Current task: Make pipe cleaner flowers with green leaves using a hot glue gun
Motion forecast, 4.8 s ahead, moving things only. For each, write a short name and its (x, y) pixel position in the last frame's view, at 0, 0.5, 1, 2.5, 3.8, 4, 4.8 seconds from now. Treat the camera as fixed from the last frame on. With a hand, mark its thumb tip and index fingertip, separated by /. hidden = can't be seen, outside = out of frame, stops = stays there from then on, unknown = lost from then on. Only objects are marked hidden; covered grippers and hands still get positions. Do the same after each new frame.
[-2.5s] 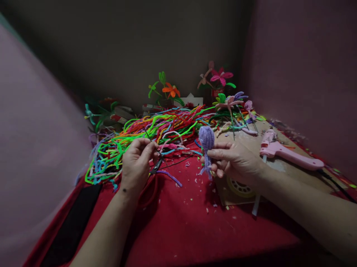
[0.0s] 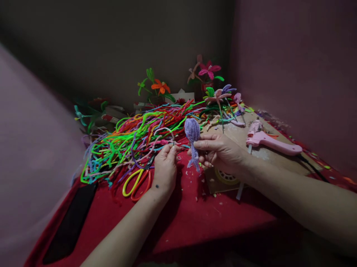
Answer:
purple pipe cleaner flower: (192, 136) (198, 127) (198, 128) (197, 129) (199, 126) (198, 128) (196, 129)
thin dark wire stem: hidden hidden hidden (176, 154) (192, 158) (191, 158) (189, 161)
right hand: (193, 145)/(191, 146) (198, 137)/(199, 140) (197, 137)/(198, 140) (198, 137)/(197, 139) (197, 135)/(197, 135) (196, 137)/(195, 138) (196, 136)/(194, 139)

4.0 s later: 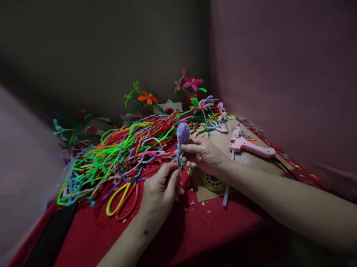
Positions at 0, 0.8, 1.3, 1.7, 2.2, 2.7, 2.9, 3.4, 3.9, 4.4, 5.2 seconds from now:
thin dark wire stem: (178, 168) (176, 171) (177, 176) (178, 180) (180, 185) (181, 176) (182, 180) (180, 179) (179, 178) (178, 178) hidden
left hand: (180, 172)/(182, 170) (179, 175)/(180, 175) (184, 170)/(182, 171) (187, 166)/(179, 168) (177, 157)/(173, 155) (177, 157)/(177, 155) (181, 157)/(181, 157) (178, 159)/(180, 159) (180, 158)/(180, 157) (181, 156)/(181, 159) (177, 156)/(180, 154)
right hand: (180, 147)/(181, 148) (181, 147)/(180, 149) (182, 146)/(181, 148) (180, 149)/(179, 148) (179, 151)/(177, 151) (178, 151)/(178, 154) (180, 154)/(179, 154) (178, 151)/(178, 152) (175, 153)/(176, 156) (181, 155)/(179, 157) (182, 151)/(180, 153)

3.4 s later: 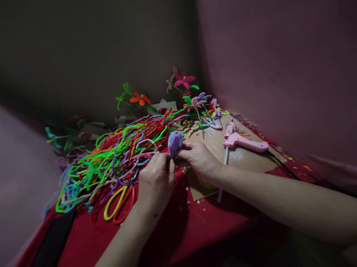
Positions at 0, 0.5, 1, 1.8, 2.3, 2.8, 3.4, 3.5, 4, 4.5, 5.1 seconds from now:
purple pipe cleaner flower: (175, 145) (172, 145) (173, 142) (175, 138) (178, 137) (179, 135) (179, 134) (177, 135) (173, 141) (165, 148) (156, 149)
thin dark wire stem: (173, 180) (172, 179) (171, 179) hidden hidden hidden hidden hidden (148, 197) stops
left hand: (171, 160)/(173, 160) (172, 159)/(173, 157) (173, 156)/(174, 160) (170, 157)/(172, 155) (173, 158)/(176, 151) (174, 149)/(178, 148) (173, 151)/(175, 152) (171, 152)/(174, 156) (170, 159)/(170, 170) (167, 166)/(168, 174) (160, 166)/(159, 176)
right hand: (169, 152)/(169, 153) (166, 154)/(168, 157) (173, 156)/(171, 158) (174, 151)/(171, 154) (170, 149)/(173, 151) (174, 144)/(171, 145) (170, 146)/(172, 147) (170, 147)/(169, 148) (165, 157)/(165, 155) (159, 162)/(154, 132) (153, 158)/(151, 136)

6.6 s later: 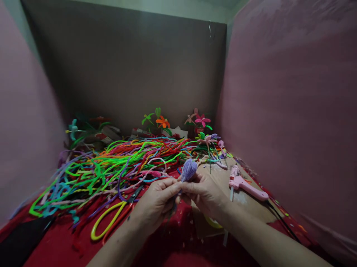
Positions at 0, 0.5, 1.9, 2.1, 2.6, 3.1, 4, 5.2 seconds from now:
purple pipe cleaner flower: (189, 171) (189, 172) (173, 163) (173, 163) (162, 160) (174, 162) (181, 169) (187, 172)
thin dark wire stem: (172, 215) (177, 212) (165, 205) (168, 209) (161, 205) (162, 203) hidden hidden
yellow tape roll: (214, 221) (214, 221) (214, 202) (204, 193) (184, 186) (192, 190) hidden hidden
left hand: (183, 182)/(182, 193) (187, 183)/(186, 192) (175, 174)/(176, 180) (174, 177)/(177, 179) (166, 171)/(170, 173) (173, 172)/(178, 181) (181, 178)/(179, 191) (179, 182)/(178, 196)
right hand: (180, 187)/(180, 182) (183, 184)/(182, 184) (216, 213)/(204, 180) (208, 204)/(199, 167) (187, 195)/(179, 161) (192, 185)/(179, 186) (181, 182)/(181, 189) (181, 183)/(177, 185)

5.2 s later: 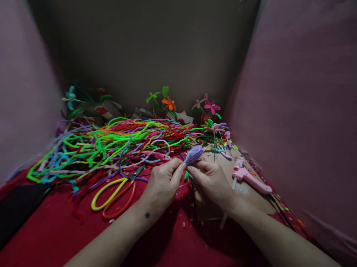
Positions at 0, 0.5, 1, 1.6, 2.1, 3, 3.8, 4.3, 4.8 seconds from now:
purple pipe cleaner flower: (194, 156) (197, 159) (201, 156) (202, 155) (203, 155) (203, 157) (202, 153) stops
left hand: (185, 165)/(183, 179) (191, 171)/(189, 181) (199, 174)/(197, 169) (186, 175)/(196, 161) (192, 169)/(191, 173) (198, 172)/(194, 182) (198, 176)/(197, 175) (197, 173)/(198, 184) (198, 171)/(198, 177)
right hand: (187, 167)/(181, 168) (189, 173)/(184, 163) (191, 168)/(189, 160) (192, 164)/(189, 161) (194, 168)/(190, 157) (196, 170)/(191, 161) (196, 165)/(192, 160) (200, 170)/(194, 165) (196, 170)/(191, 163)

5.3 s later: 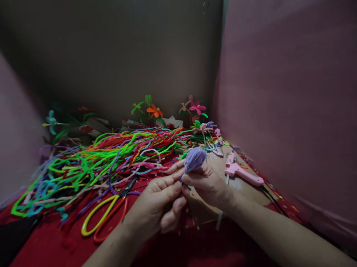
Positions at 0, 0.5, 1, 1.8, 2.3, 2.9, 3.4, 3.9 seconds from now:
purple pipe cleaner flower: (195, 161) (195, 159) (196, 162) (186, 192) (184, 198) (183, 189) (186, 188) (183, 178)
thin dark wire stem: hidden hidden hidden hidden hidden (180, 252) (180, 233) (181, 231)
left hand: (186, 185)/(189, 198) (182, 184)/(186, 196) (177, 179)/(177, 183) (188, 193)/(186, 189) (192, 193)/(190, 184) (190, 188)/(198, 158) (205, 208)/(205, 181) (200, 172)/(195, 181)
right hand: (183, 179)/(177, 176) (189, 178)/(172, 177) (185, 176)/(176, 180) (185, 222)/(177, 238) (186, 225)/(173, 243) (178, 215)/(165, 227) (185, 211)/(184, 217) (180, 206)/(174, 213)

